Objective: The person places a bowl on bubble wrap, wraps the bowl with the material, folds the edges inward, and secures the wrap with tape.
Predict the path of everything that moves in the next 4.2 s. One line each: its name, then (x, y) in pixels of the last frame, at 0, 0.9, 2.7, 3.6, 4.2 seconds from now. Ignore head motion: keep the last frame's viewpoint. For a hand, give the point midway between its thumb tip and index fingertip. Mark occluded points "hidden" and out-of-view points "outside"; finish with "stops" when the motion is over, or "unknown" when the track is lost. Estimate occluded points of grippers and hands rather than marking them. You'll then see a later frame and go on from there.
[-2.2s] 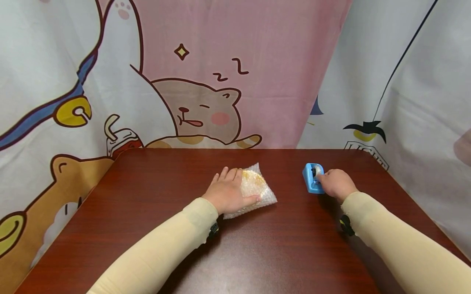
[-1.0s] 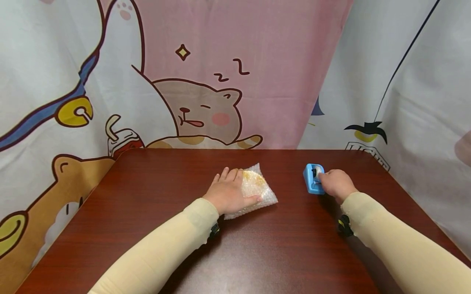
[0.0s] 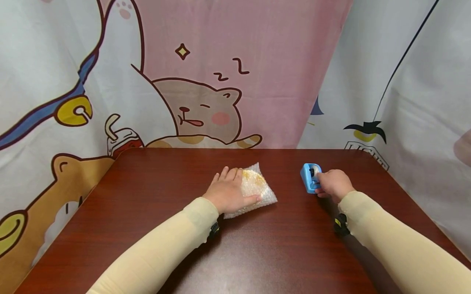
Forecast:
right hand: (326, 178) (325, 180) (327, 185) (327, 192) (326, 192)

